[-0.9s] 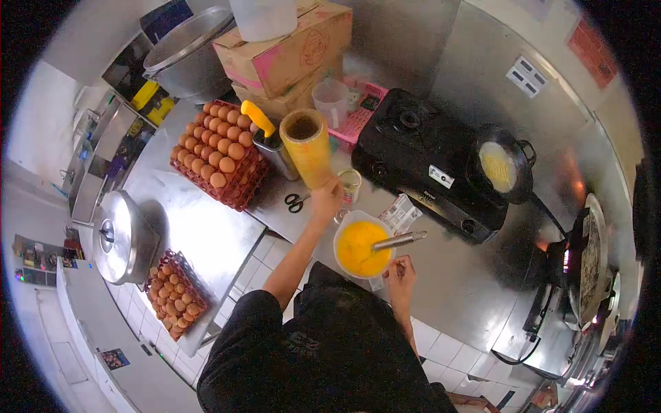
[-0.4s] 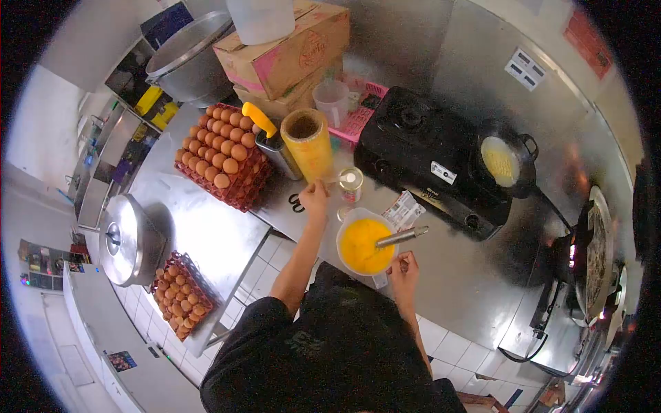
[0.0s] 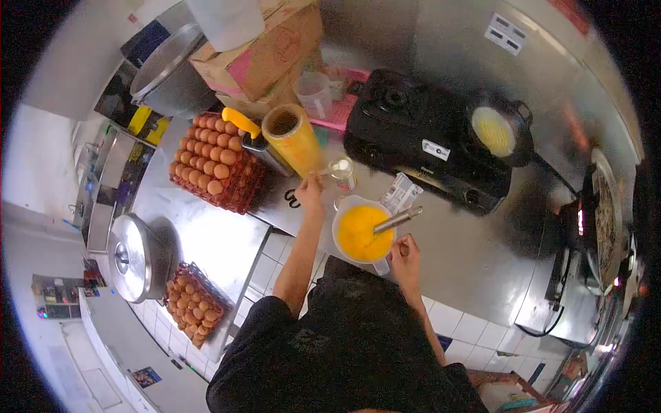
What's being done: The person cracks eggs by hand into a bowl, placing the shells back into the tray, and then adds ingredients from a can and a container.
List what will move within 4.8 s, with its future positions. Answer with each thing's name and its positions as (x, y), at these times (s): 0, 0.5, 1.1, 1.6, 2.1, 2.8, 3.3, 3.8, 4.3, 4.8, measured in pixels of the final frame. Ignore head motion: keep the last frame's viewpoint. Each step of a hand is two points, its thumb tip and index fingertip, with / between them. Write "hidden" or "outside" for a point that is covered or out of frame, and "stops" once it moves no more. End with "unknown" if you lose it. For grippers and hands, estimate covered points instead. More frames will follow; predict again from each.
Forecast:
open metal can: (343, 173) (343, 173) (343, 173) (343, 173) (343, 173) (342, 171) (296, 202) (254, 174) (265, 177) (265, 177)
green plastic container of white powder: hidden hidden hidden hidden (364, 72) (476, 249) (484, 259) (284, 232) (263, 204) (265, 201)
small spoon: (333, 169) (350, 226) (329, 173) hidden hidden hidden hidden hidden hidden hidden
dark-handled spoon: hidden hidden hidden hidden (464, 239) (464, 239) (464, 239) (464, 239) (237, 218) hidden
left hand: (311, 168)/(318, 171) (336, 231)/(340, 229) (316, 172)/(325, 175) (297, 193)/(302, 194) (314, 161)/(314, 155) (346, 182)/(350, 151) (291, 210)/(293, 181) (249, 182)/(239, 158) (240, 212)/(239, 209) (257, 200)/(256, 196)
right hand: (393, 239)/(396, 243) (407, 235)/(407, 240) (358, 95)/(362, 95) (332, 89)/(342, 89) (371, 70)/(377, 75) (484, 258)/(482, 254) (494, 276)/(495, 262) (292, 228)/(293, 224) (269, 211)/(277, 213) (300, 247)/(302, 247)

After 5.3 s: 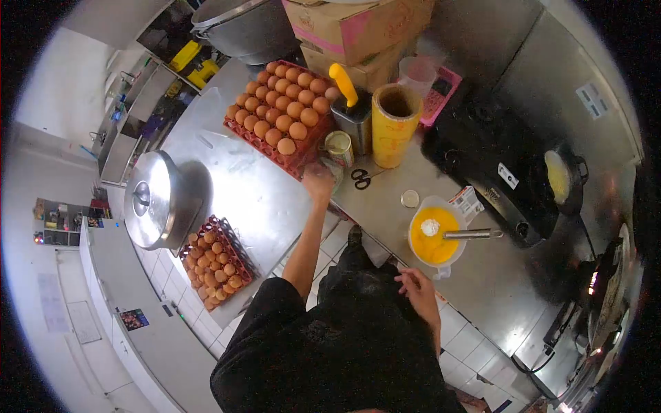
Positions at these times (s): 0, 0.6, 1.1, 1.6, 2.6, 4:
plastic jug of beaten eggs: (436, 234) (436, 234) (436, 234) (418, 220) (386, 200) (383, 199)
dark-handled spoon: hidden hidden hidden (315, 176) (319, 174) (363, 190)
left hand: (327, 164)/(320, 164) (327, 163)/(318, 154) (329, 167)/(322, 167) (320, 173)/(320, 170) (326, 172)/(325, 172) (338, 187)/(342, 178)
right hand: (404, 273)/(401, 268) (464, 280)/(462, 273) (445, 262)/(455, 248) (428, 249)/(439, 236) (400, 227)/(411, 212) (395, 222)/(399, 231)

